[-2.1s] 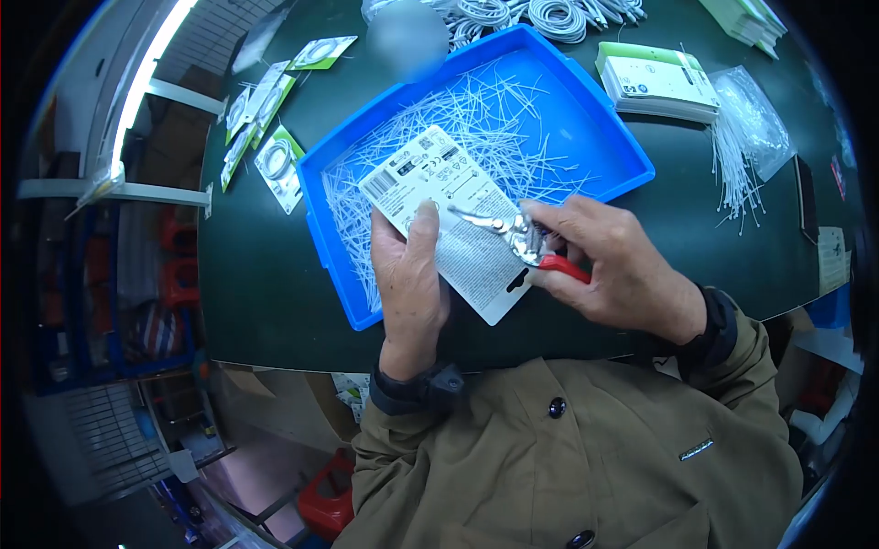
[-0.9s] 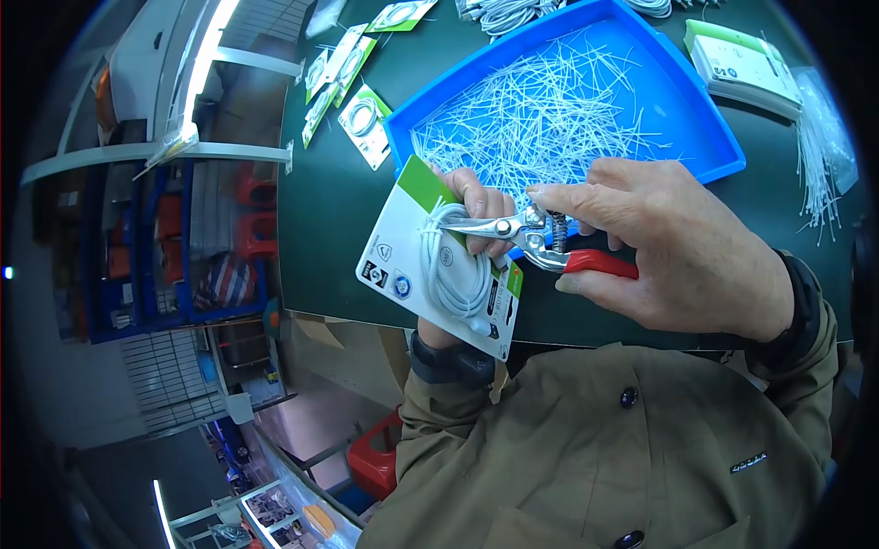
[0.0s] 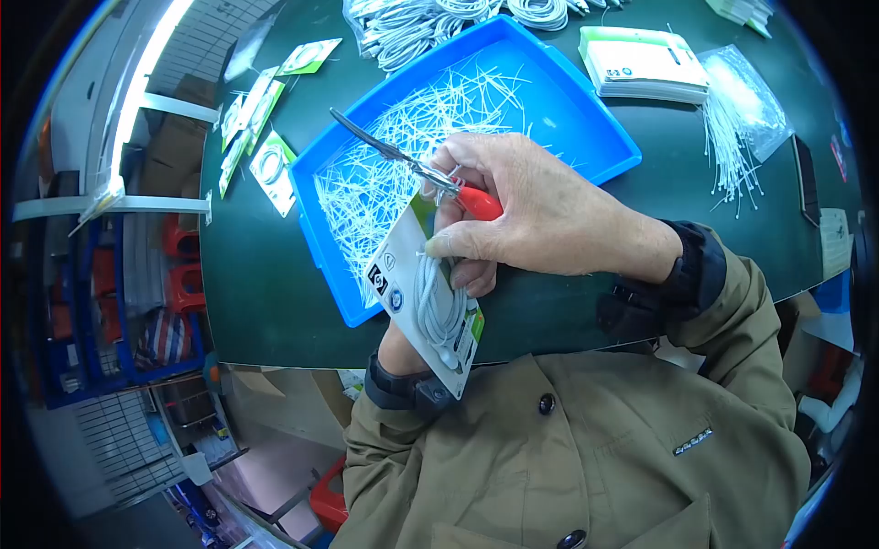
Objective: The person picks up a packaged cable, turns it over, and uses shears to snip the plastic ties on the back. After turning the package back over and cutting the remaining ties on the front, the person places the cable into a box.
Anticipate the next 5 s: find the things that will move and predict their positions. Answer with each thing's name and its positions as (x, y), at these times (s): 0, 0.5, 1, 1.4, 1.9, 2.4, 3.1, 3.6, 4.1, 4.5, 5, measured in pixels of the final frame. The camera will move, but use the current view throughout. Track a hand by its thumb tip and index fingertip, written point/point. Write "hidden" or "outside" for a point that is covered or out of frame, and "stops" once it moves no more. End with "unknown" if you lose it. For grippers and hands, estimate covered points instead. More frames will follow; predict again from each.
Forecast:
red-handled shears: (437, 178) (482, 95) (545, 65) (526, 61) (522, 81) (512, 92) (507, 114) (504, 114) (500, 104) (441, 217) (548, 113)
white cable on green-and-white card: (426, 295) (426, 297) (310, 372) (321, 434) hidden hidden hidden hidden hidden hidden hidden
white cable on green-and-white card: (232, 118) (232, 118) (232, 118) (232, 118) (232, 118) (232, 118) (229, 117) (229, 178) (179, 222) (209, 197) (371, 178)
white cable on green-and-white card: (233, 161) (233, 161) (233, 161) (233, 161) (233, 161) (233, 161) (233, 161) (245, 223) (254, 301) stops
white cable on green-and-white card: (275, 172) (275, 172) (275, 172) (275, 172) (275, 172) (275, 172) (275, 172) (280, 215) (277, 224) stops
white cable on green-and-white card: (258, 95) (258, 95) (258, 95) (258, 95) (258, 95) (258, 95) (260, 88) (250, 134) stops
left hand: (435, 230)/(471, 247) (431, 227)/(499, 213) (260, 366)/(270, 339) (321, 438)/(315, 437) (360, 409)/(356, 406) (241, 167)/(223, 161) (256, 106)/(243, 104) (242, 184)/(222, 180) (183, 233)/(175, 228) (165, 230)/(175, 191) (318, 178)/(340, 152)
right hand: (434, 239)/(444, 186) (450, 189)/(454, 156) (515, 76)/(513, 47) (503, 87)/(497, 56) (495, 106)/(486, 73) (498, 123)/(491, 86) (503, 141)/(488, 96) (501, 138)/(483, 96) (495, 132)/(482, 94) (419, 263)/(431, 233) (536, 178)/(521, 86)

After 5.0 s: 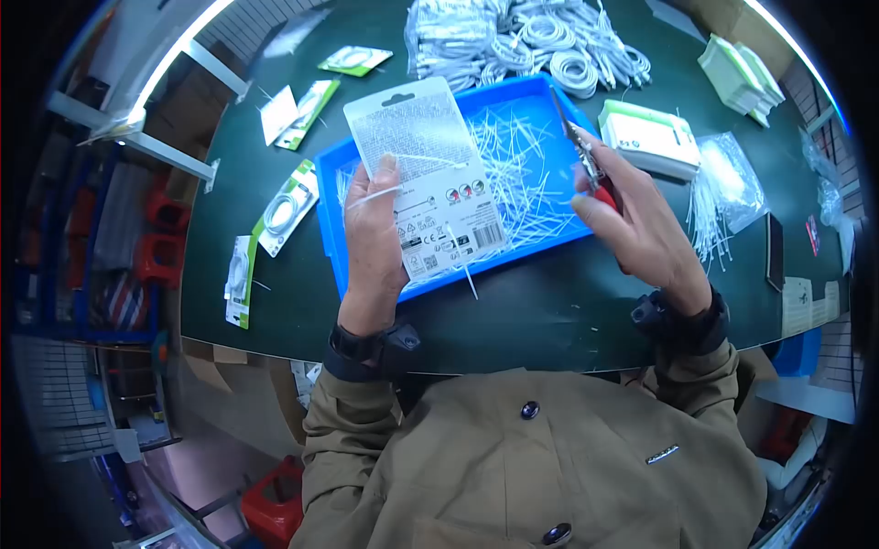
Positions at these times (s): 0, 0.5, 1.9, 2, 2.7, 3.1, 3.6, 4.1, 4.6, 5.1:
red-handled shears: (588, 162) (522, 203) (507, 197) (511, 195) (507, 198) (498, 219) (494, 224) (505, 222) (496, 236) (500, 235)
white cable on green-and-white card: (424, 178) (433, 176) (442, 177) (447, 174) (440, 168) (438, 180) (453, 180) (413, 181) (406, 183) (413, 179)
left hand: (384, 162)/(404, 148) (398, 174)/(413, 157) (404, 171)/(402, 157) (402, 164)/(407, 147) (407, 166)/(409, 143) (397, 164)/(417, 151) (421, 163)/(432, 150) (366, 169)/(388, 149) (355, 174)/(379, 152) (368, 166)/(388, 149)
right hand: (571, 207)/(570, 138) (535, 238)/(533, 173) (509, 222)/(512, 168) (511, 224)/(516, 174) (517, 229)/(519, 167) (511, 250)/(505, 189) (508, 255)/(499, 200) (515, 253)/(508, 196) (509, 262)/(501, 208) (518, 258)/(504, 208)

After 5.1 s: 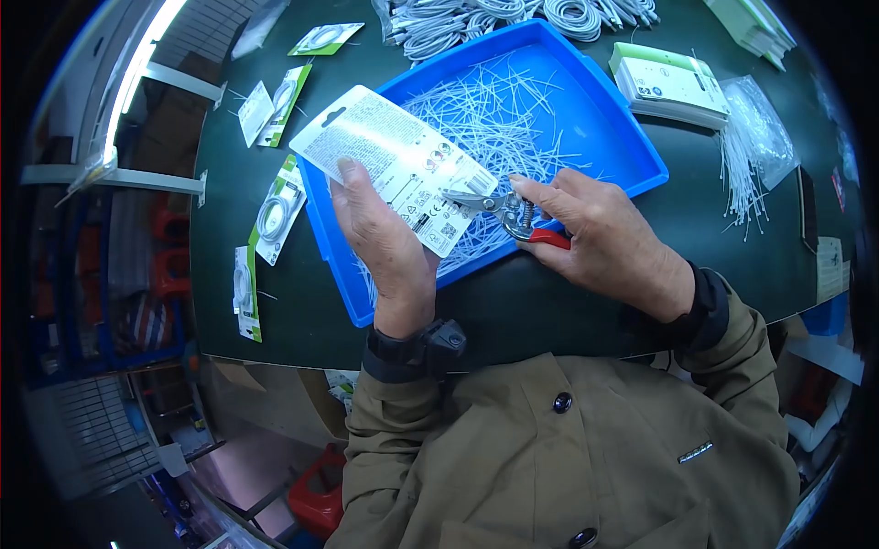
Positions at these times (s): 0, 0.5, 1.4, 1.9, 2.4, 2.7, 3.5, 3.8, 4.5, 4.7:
red-handled shears: (514, 217) (527, 204) (453, 286) (461, 276) (472, 269) (473, 242) (520, 160) (520, 149) stops
white cable on green-and-white card: (394, 169) (394, 160) (286, 289) (297, 286) (317, 272) (322, 275) (328, 287) (277, 378) hidden hidden
left hand: (341, 161)/(364, 134) (370, 152)/(368, 132) (245, 202)/(295, 253) (253, 192)/(315, 254) (307, 179)/(332, 233) (305, 181)/(330, 235) (298, 203)/(307, 244) (225, 324)/(266, 359) (246, 310)/(233, 308) (258, 281)/(236, 273)
right hand: (539, 241)/(515, 185) (544, 237)/(522, 167) (502, 310)/(448, 248) (507, 293)/(454, 240) (525, 264)/(465, 235) (513, 257)/(466, 216) (484, 251)/(485, 211) (512, 186)/(503, 147) (507, 202)/(503, 131) (499, 191)/(508, 136)

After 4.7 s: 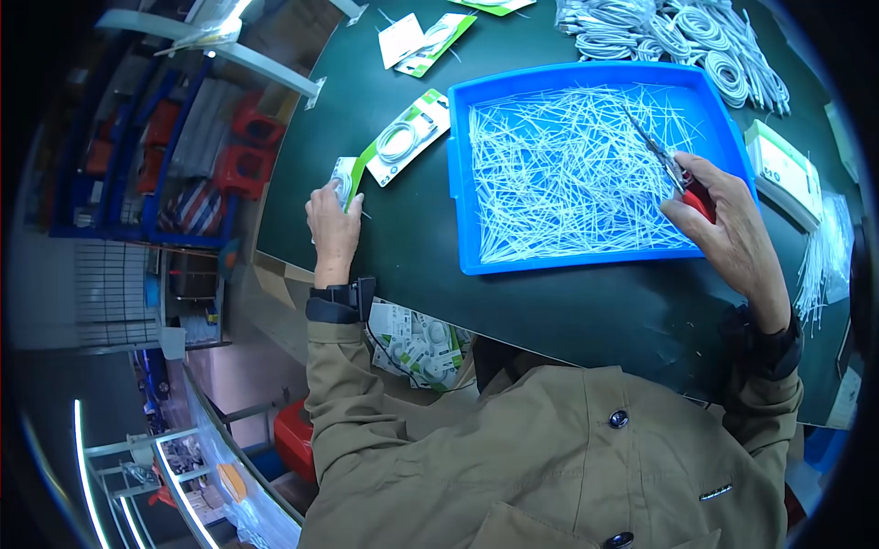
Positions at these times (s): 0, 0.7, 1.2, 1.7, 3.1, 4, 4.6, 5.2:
red-handled shears: (681, 178) (632, 211) (671, 217) (676, 212) (668, 227) (647, 249) (648, 245) (708, 185)
white cable on green-and-white card: (343, 185) (480, 206) (625, 226) (633, 229) (607, 204) (611, 201) (618, 198) (605, 131)
left hand: (356, 197)/(335, 180) (426, 178)/(446, 147) (592, 185)/(610, 162) (603, 185)/(620, 170) (571, 157)/(574, 134) (578, 160)/(587, 137) (585, 158)/(587, 135) (567, 126)/(562, 97)
right hand: (665, 204)/(674, 161) (644, 262)/(642, 173) (676, 260)/(688, 184) (680, 255)/(692, 188) (676, 266)/(684, 205) (654, 286)/(660, 220) (655, 282)/(660, 218) (702, 235)/(715, 156)

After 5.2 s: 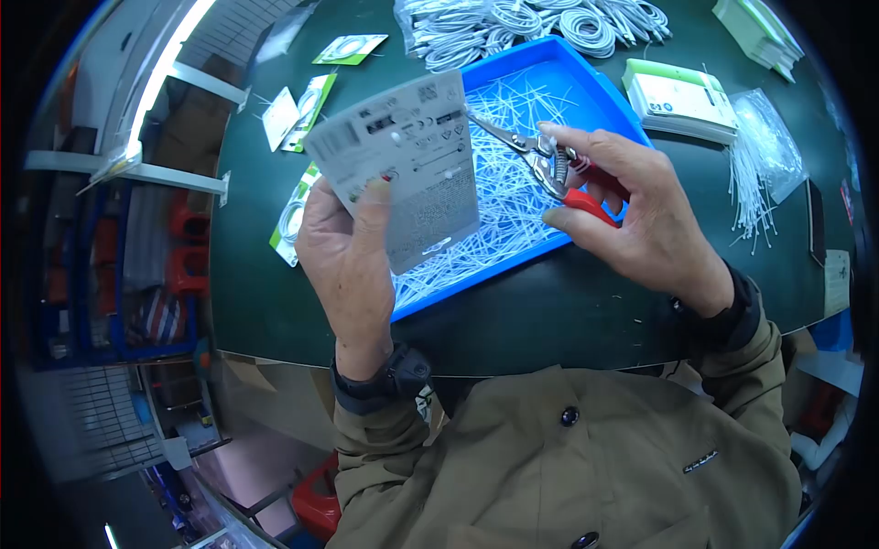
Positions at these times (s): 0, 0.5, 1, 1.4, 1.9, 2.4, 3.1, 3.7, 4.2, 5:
red-handled shears: (548, 165) (460, 251) (452, 275) (461, 262) (500, 205) (541, 152) (632, 71) (551, 115) (582, 108) (538, 122)
white cable on green-and-white card: (402, 172) (340, 271) (362, 268) (382, 271) (433, 270) (487, 241) (307, 255) (300, 401) hidden hidden
white cable on green-and-white card: (293, 220) (293, 220) (293, 220) (293, 220) (293, 220) (293, 220) (293, 220) (293, 220) (279, 235) (224, 232)
left hand: (374, 181)/(370, 151) (325, 199)/(355, 217) (349, 177)/(401, 199) (363, 194)/(416, 210) (445, 205)/(478, 198) (458, 157)/(482, 169) (267, 218)/(283, 192) (258, 397)/(281, 390) (296, 259)/(273, 242) (234, 264)/(224, 255)
right hand: (560, 218)/(546, 130) (501, 288)/(463, 217) (504, 314)/(462, 235) (515, 289)/(467, 227) (503, 250)/(497, 187) (507, 227)/(514, 171) (591, 159)/(576, 131) (532, 157)/(528, 121) (558, 110)/(541, 86) (538, 148)/(525, 121)

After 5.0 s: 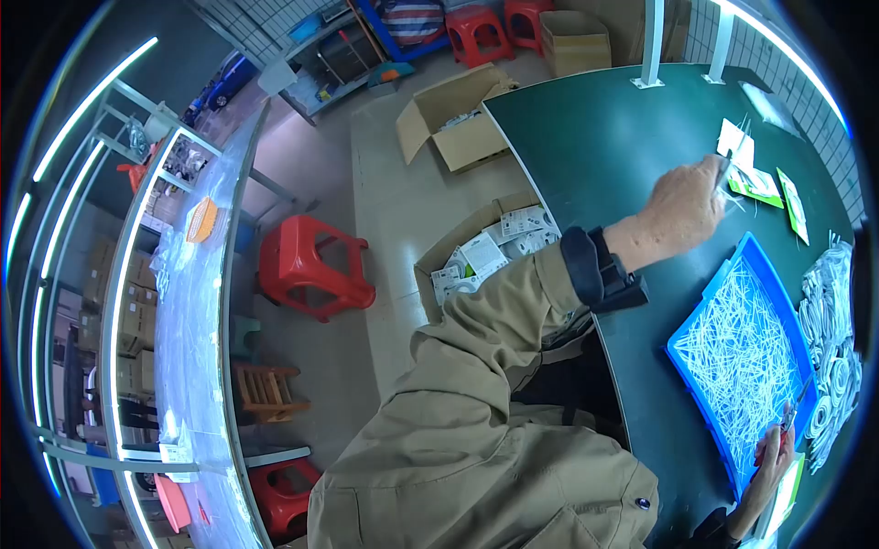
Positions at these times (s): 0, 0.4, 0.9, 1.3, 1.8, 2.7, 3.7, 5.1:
red-handled shears: (787, 423) (784, 425) (780, 448) (764, 462) (764, 453) (757, 455) (752, 458) (744, 456)
white cable on green-and-white card: (728, 172) (762, 274) (771, 335) (787, 396) (790, 409) (787, 420) (781, 421) (788, 411)
left hand: (717, 197)/(712, 173) (765, 260)/(764, 253) (766, 330)/(768, 317) (792, 371)/(790, 363) (791, 382)/(791, 370) (788, 393)/(787, 384) (791, 390)/(787, 391) (792, 357)/(789, 354)
right hand: (776, 429)/(784, 409) (780, 431)/(788, 411) (765, 452)/(794, 420) (744, 477)/(779, 455) (742, 471)/(781, 451) (739, 472)/(769, 457) (732, 477)/(762, 455) (726, 476)/(760, 452)

